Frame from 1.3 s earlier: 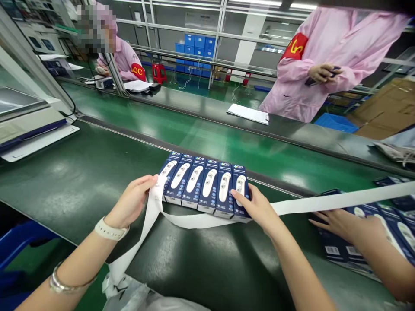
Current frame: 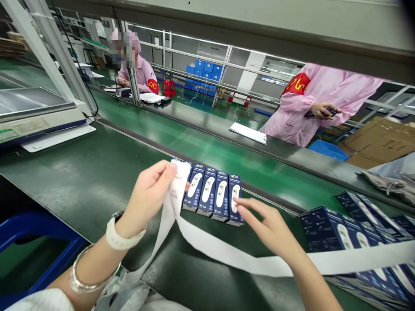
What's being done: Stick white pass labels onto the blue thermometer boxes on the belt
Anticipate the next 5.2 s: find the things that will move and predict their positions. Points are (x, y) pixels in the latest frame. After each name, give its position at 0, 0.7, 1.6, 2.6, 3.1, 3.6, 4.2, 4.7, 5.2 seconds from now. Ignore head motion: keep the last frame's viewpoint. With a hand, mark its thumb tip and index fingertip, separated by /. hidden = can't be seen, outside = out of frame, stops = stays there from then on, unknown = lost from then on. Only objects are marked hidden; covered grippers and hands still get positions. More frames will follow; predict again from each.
white QC pass label strip: (178, 190) (185, 199) (207, 257) (177, 216) (200, 210) (204, 217) (199, 196) (195, 199) (195, 200)
row of six blue thermometer boxes: (207, 191) (222, 208) (225, 217) (228, 220) stops
left hand: (174, 164)/(177, 178) (195, 180)/(201, 189) (224, 233)/(219, 251) (190, 188)/(190, 197) (207, 179)/(202, 194) (213, 192)/(216, 192) (205, 175)/(204, 185) (202, 176)/(204, 179) (200, 174)/(200, 181)
right hand: (242, 207)/(235, 201) (257, 220)/(258, 221) (277, 310)/(277, 280) (261, 236)/(259, 233) (232, 202)/(232, 184) (217, 196)/(215, 194) (214, 182)/(212, 190) (209, 183)/(204, 173) (204, 180)/(201, 177)

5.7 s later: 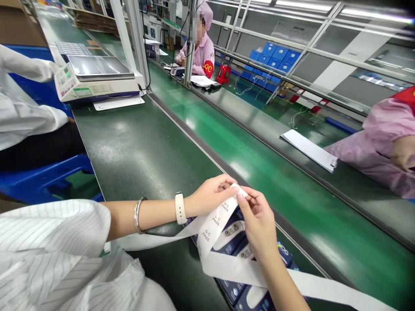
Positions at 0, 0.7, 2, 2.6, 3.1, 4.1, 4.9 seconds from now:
white QC pass label strip: (214, 225) (220, 219) (227, 233) (239, 248) (240, 237) (238, 240) (258, 267)
left hand: (240, 190)/(240, 190) (236, 194)/(226, 201) (251, 201)/(238, 214) (265, 214)/(242, 222) (254, 210)/(252, 218) (260, 214)/(250, 227) (284, 232)/(257, 236)
right hand: (240, 195)/(240, 189) (241, 199)/(240, 200) (253, 209)/(251, 199) (259, 226)/(254, 233) (264, 221)/(263, 212) (265, 213)/(258, 207) (280, 245)/(276, 259)

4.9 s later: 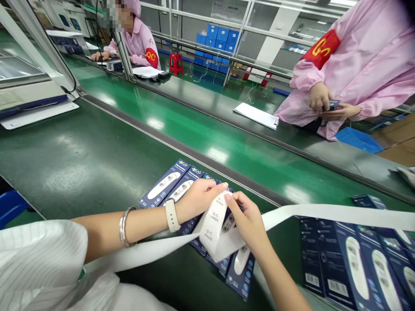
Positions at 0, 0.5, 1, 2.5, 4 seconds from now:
white QC pass label strip: (214, 220) (220, 214) (216, 214) (226, 223) (199, 207)
left hand: (227, 184)/(209, 196) (225, 187)/(222, 192) (224, 183)/(215, 196) (235, 198)/(229, 209) (209, 184)/(206, 195)
right hand: (229, 196)/(230, 208) (235, 194)/(234, 189) (225, 195)/(224, 185) (254, 211)/(254, 198) (209, 196)/(209, 184)

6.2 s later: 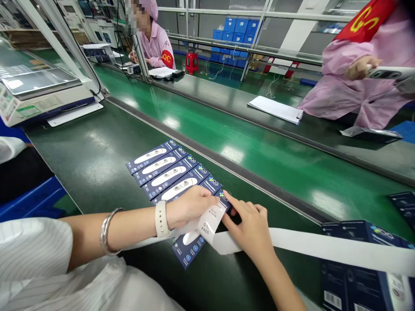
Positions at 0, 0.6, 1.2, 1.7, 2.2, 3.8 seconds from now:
white QC pass label strip: (211, 221) hidden hidden (167, 201) (199, 160) (202, 161)
row of six blue thermometer boxes: (180, 194) (133, 146) (111, 124) (124, 130) stops
row of five blue thermometer boxes: hidden hidden hidden hidden (384, 198) (338, 177)
left hand: (224, 197)/(210, 207) (195, 229)/(188, 239) unknown

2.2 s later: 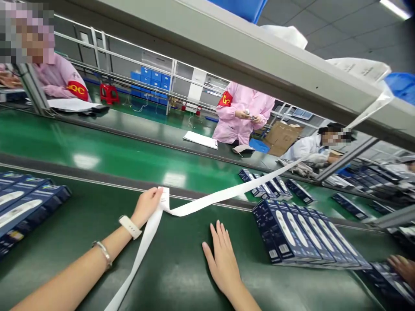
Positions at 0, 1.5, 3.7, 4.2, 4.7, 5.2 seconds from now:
white QC pass label strip: (164, 201) (168, 201) (172, 202) (170, 189) (166, 189) (159, 176)
row of five blue thermometer boxes: (266, 185) (247, 178) (225, 176) (192, 172) (186, 173) (182, 170)
left hand: (164, 187)/(156, 198) (168, 190)/(160, 202) (171, 190)/(164, 201) (171, 172)/(166, 181) (168, 174)/(162, 182) (163, 163)/(164, 168)
right hand: (204, 244)/(208, 224) (228, 173)/(240, 170) (237, 176)/(236, 176) (189, 154)/(191, 150) (182, 155)/(184, 158) (206, 154)/(203, 154)

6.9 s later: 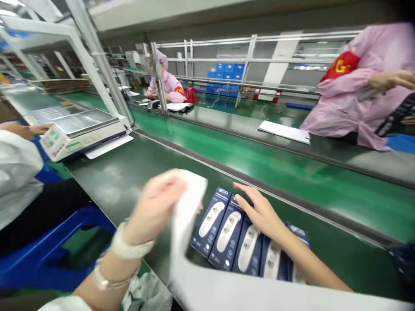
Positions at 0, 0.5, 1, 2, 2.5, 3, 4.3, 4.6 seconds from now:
white QC pass label strip: (185, 216) (230, 208) (227, 205) (223, 204) (225, 203) (224, 205) (244, 214) (242, 213)
row of five blue thermometer boxes: (250, 246) (259, 237) stops
left hand: (196, 190)/(191, 204) (231, 183)/(231, 183) (230, 182)/(222, 194) (221, 190)/(221, 199) (226, 187)/(223, 197) (223, 186)/(219, 200) (243, 194)/(244, 205) (238, 197)/(234, 209)
right hand: (240, 197)/(235, 185) (235, 186)/(233, 184) (232, 190)/(231, 198) (231, 194)/(232, 201) (237, 201)/(227, 188) (230, 200)/(224, 190) (249, 196)/(252, 213) (251, 203)/(250, 198)

